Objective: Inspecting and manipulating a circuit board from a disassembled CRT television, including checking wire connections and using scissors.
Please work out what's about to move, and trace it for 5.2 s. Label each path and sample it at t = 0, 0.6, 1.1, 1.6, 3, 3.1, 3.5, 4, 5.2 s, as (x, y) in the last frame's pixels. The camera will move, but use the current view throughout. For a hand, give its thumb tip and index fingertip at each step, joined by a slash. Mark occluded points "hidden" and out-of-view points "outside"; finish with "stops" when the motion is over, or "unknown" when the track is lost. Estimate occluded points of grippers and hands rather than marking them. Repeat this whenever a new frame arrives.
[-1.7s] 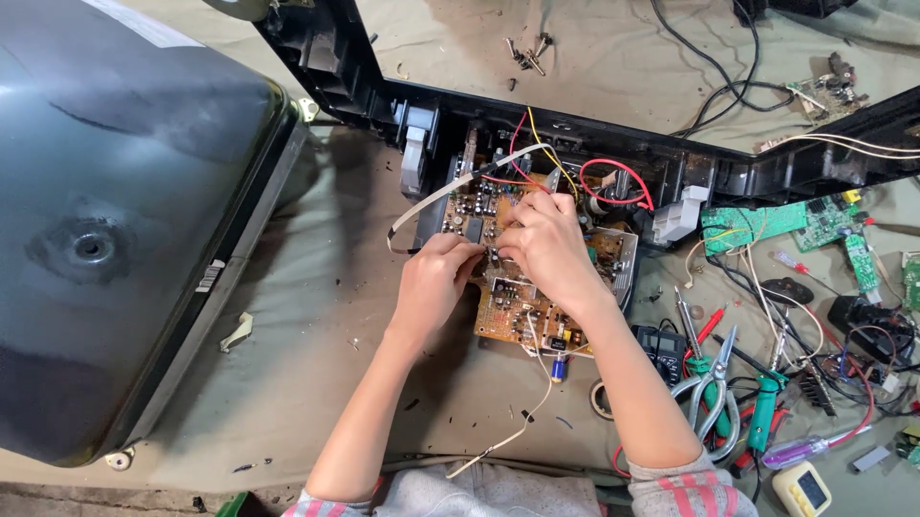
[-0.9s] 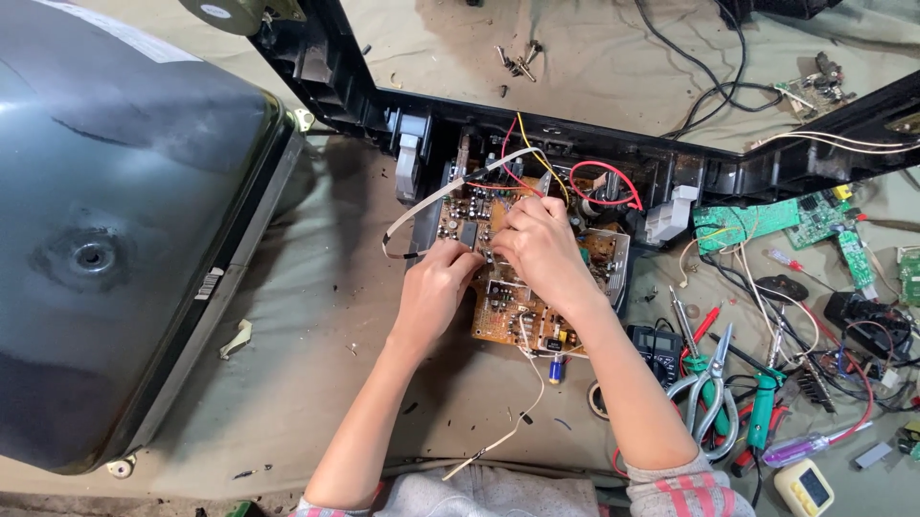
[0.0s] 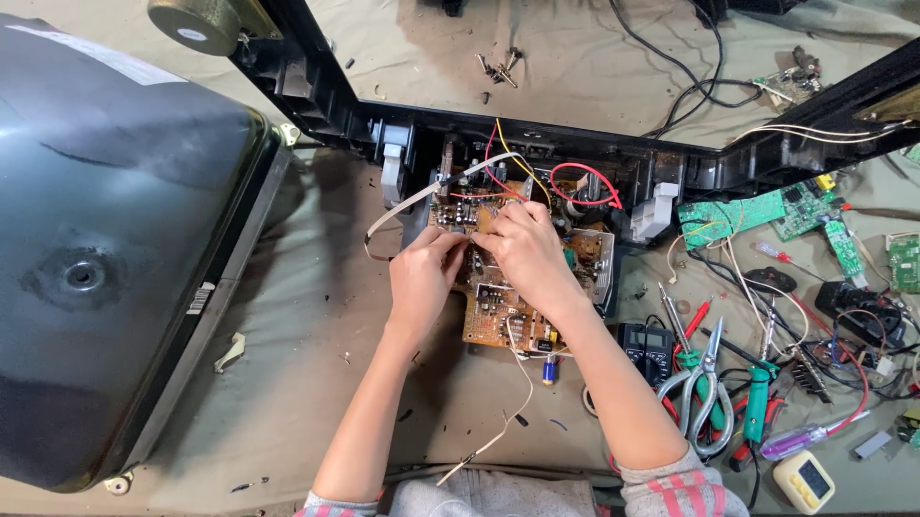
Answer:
left hand: (462, 244)/(466, 242) (524, 285)/(522, 277) (548, 286)/(546, 282) (546, 276)/(545, 273) (555, 321)/(553, 312) (554, 322)/(554, 312) (555, 319)/(556, 308) (541, 312)/(545, 304) (499, 319)/(504, 310)
right hand: (489, 243)/(476, 241) (578, 294)/(572, 284) (566, 288)/(564, 289) (569, 279)/(568, 283) (577, 304)/(575, 309) (577, 304)/(576, 309) (575, 304)/(574, 306) (576, 311)/(575, 306) (557, 311)/(560, 313)

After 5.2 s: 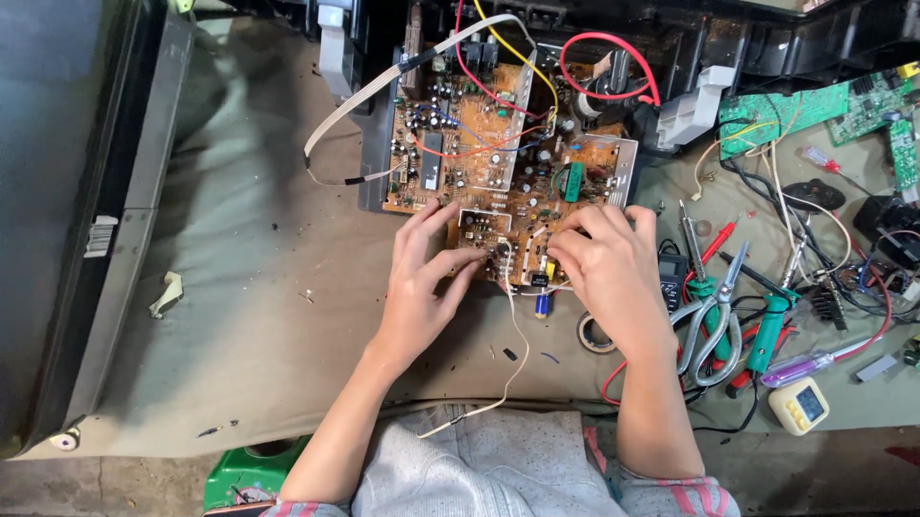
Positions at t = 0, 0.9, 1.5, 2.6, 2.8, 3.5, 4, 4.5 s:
left hand: (477, 260)/(483, 250) (476, 272)/(471, 268) (472, 259)/(468, 255) (460, 244)/(455, 244) (460, 246)/(454, 243) (452, 241)/(446, 239) (452, 227)/(436, 211) (452, 229)/(438, 222)
right hand: (550, 247)/(554, 249) (512, 244)/(509, 245) (494, 256)/(488, 251) (479, 232)/(484, 234) (480, 233)/(485, 234) (481, 232)/(481, 232) stops

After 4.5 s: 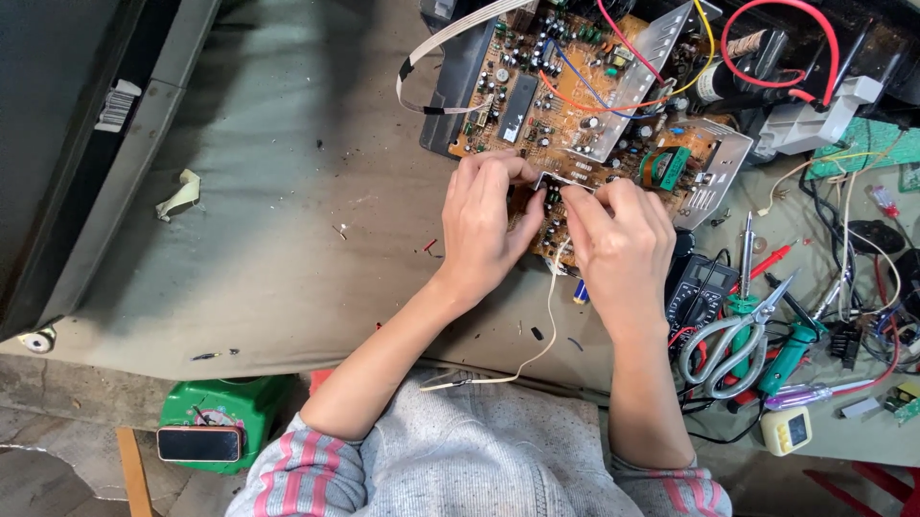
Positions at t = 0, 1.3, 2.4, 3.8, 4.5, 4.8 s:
left hand: (536, 189)/(529, 178) (546, 194)/(523, 189) (546, 197)/(524, 184) (545, 196)/(522, 186) (542, 220)/(541, 211) (548, 228)/(544, 221)
right hand: (572, 194)/(567, 197) (586, 219)/(565, 206) (589, 219)/(569, 194) (590, 225)/(566, 202) (600, 261)/(574, 239) (587, 289)/(585, 288)

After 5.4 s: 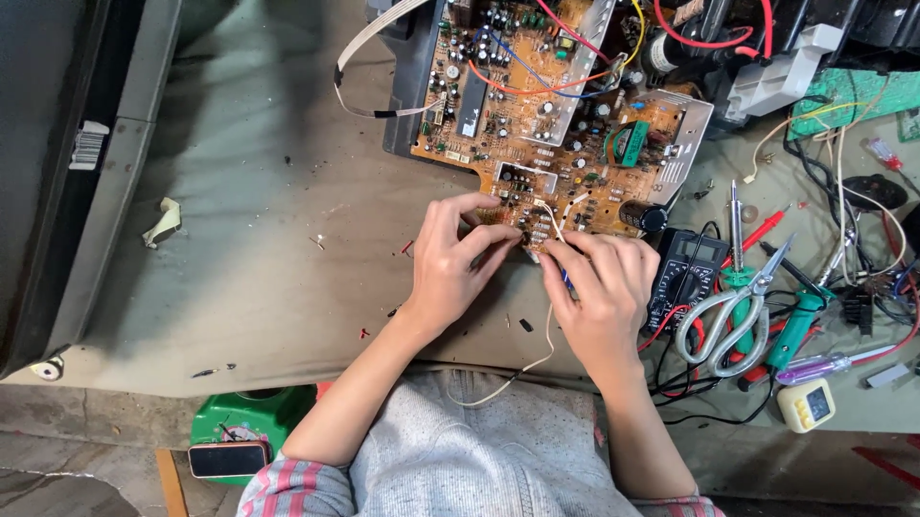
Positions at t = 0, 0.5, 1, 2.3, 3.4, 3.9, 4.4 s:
left hand: (513, 232)/(513, 230) (520, 216)/(518, 213) (530, 217)/(521, 213) (503, 264)/(517, 258) (516, 272)/(513, 262) (507, 269)/(510, 263) (508, 276)/(515, 272)
right hand: (544, 250)/(550, 245) (557, 246)/(558, 243) (562, 245)/(562, 242) (566, 283)/(566, 252) (559, 271)/(582, 240) (555, 276)/(582, 245) (610, 252)/(593, 246)

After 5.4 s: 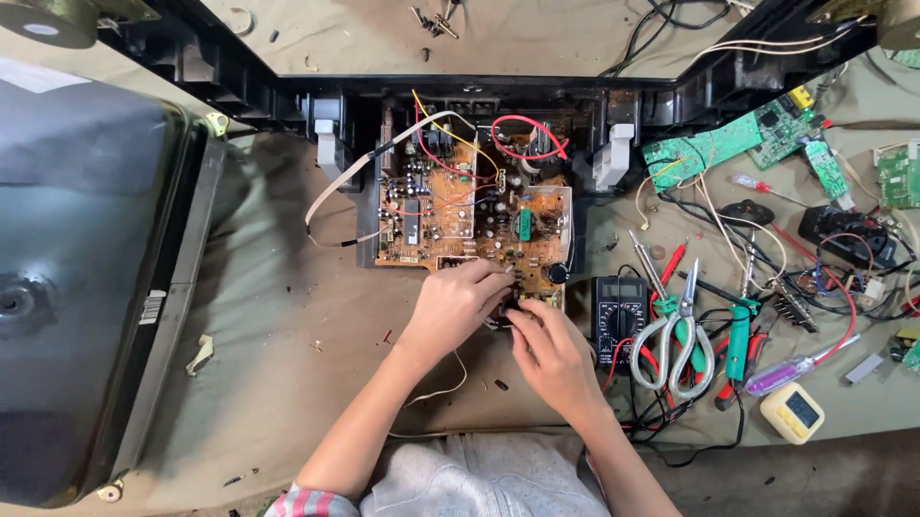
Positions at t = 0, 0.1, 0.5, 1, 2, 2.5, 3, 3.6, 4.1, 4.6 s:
white connector with thin cable: (487, 324) (487, 324) (487, 324) (487, 324) (487, 324) (494, 327) (539, 396) (590, 361) (540, 350) (526, 357)
left hand: (506, 288)/(503, 286) (505, 286)/(505, 284) (504, 285)/(504, 282) (505, 284)/(503, 280) (444, 303)/(432, 283) (441, 291)/(448, 275) (436, 288)/(446, 278) (441, 297)/(445, 290) (440, 300)/(444, 278) (427, 321)/(426, 293)
right hand: (518, 329)/(507, 314) (515, 324)/(509, 311) (512, 319)/(512, 308) (515, 318)/(513, 308) (522, 328)/(531, 328) (542, 332)/(558, 315) (573, 364)/(560, 330) (626, 345)/(611, 343) (560, 334)/(552, 336) (553, 340)/(546, 336)

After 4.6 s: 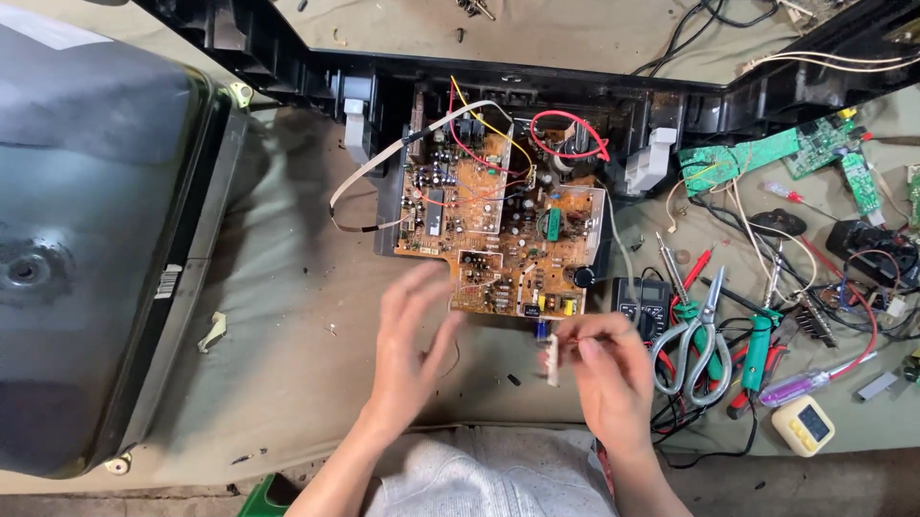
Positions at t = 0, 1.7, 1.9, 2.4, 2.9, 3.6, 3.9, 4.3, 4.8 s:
white connector with thin cable: (552, 359) (494, 307) (494, 307) (494, 307) (494, 307) (494, 307) (494, 307) (486, 302) (491, 361)
left hand: (457, 319)/(458, 290) (448, 64)/(461, 68) (500, 9)/(485, 36) (464, 20)/(446, 42) (455, 28)/(446, 45) (458, 25)/(445, 37) (435, 70)/(457, 60) (451, 302)/(470, 282) (507, 373)/(502, 340)
right hand: (585, 346)/(579, 341) (434, 382)/(431, 350) (336, 473)/(336, 426) outside/(390, 499) (406, 442)/(411, 430) (366, 341)/(343, 358) (403, 387)/(377, 356) (509, 340)/(508, 318) (542, 342)/(532, 344)

